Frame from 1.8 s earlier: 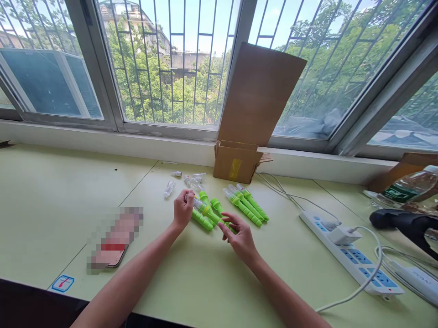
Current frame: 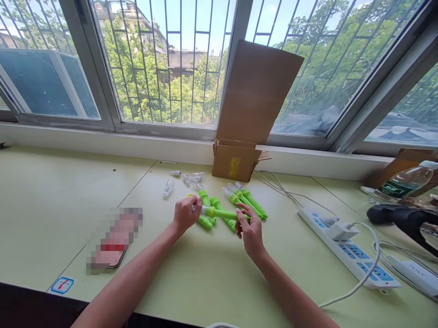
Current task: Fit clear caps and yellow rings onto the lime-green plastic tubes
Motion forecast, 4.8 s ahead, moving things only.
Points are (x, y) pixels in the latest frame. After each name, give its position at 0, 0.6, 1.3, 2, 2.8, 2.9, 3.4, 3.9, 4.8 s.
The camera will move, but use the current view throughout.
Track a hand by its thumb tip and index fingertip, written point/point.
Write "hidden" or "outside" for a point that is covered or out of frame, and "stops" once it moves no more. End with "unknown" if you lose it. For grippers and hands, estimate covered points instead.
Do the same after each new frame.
right hand: (238, 211)/(237, 206) (237, 211)/(236, 205) (233, 214)/(235, 203) (231, 215)/(233, 204) (236, 211)/(233, 207) (234, 212)/(231, 208) (229, 215)/(229, 212) (232, 213)/(229, 213) (232, 214)/(231, 208)

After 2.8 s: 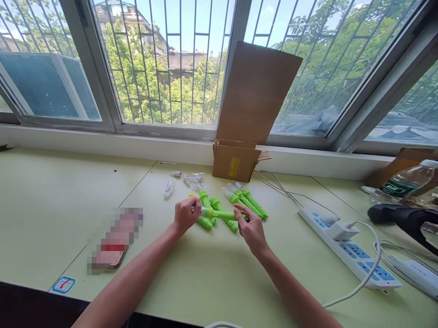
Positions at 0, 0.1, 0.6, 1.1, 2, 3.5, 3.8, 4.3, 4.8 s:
right hand: (236, 211)/(233, 207) (234, 212)/(231, 207) (229, 215)/(229, 212) (232, 212)/(229, 213) (232, 214)/(231, 208) (230, 222)/(227, 215) (228, 220)/(225, 218) (227, 216)/(230, 230) (231, 223)/(226, 214)

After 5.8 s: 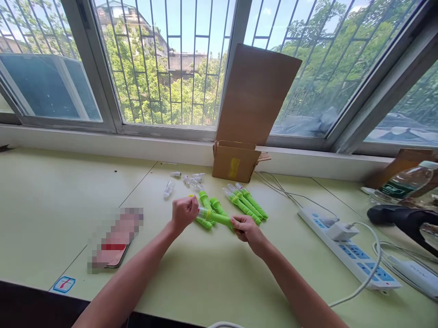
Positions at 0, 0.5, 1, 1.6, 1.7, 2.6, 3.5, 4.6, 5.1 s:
left hand: (196, 199)/(191, 213) (197, 194)/(195, 207) (194, 194)/(192, 210) (194, 197)/(188, 212) (196, 199)/(188, 214) (203, 196)/(193, 211) (205, 200)/(198, 212) (203, 202)/(199, 210) (205, 197)/(195, 213)
right hand: (229, 219)/(237, 229) (230, 222)/(226, 214) (228, 225)/(225, 218) (225, 222)/(226, 230) (225, 223)/(231, 231) (228, 225)/(226, 217) (217, 232)/(231, 235) (217, 230)/(219, 231) (219, 229)/(222, 221)

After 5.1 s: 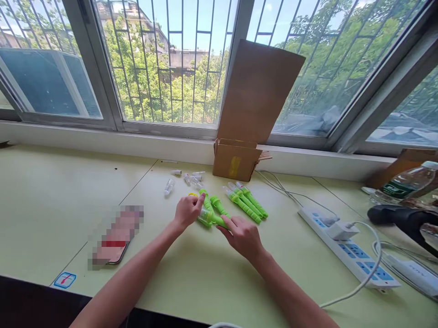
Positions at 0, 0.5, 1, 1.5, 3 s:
left hand: (205, 195)/(195, 211) (203, 196)/(198, 213) (201, 199)/(196, 215) (203, 199)/(199, 211) (199, 202)/(194, 214)
right hand: (219, 228)/(222, 219) (217, 228)/(216, 226) (217, 227)/(222, 240) (220, 227)/(218, 219) (216, 232)/(212, 223)

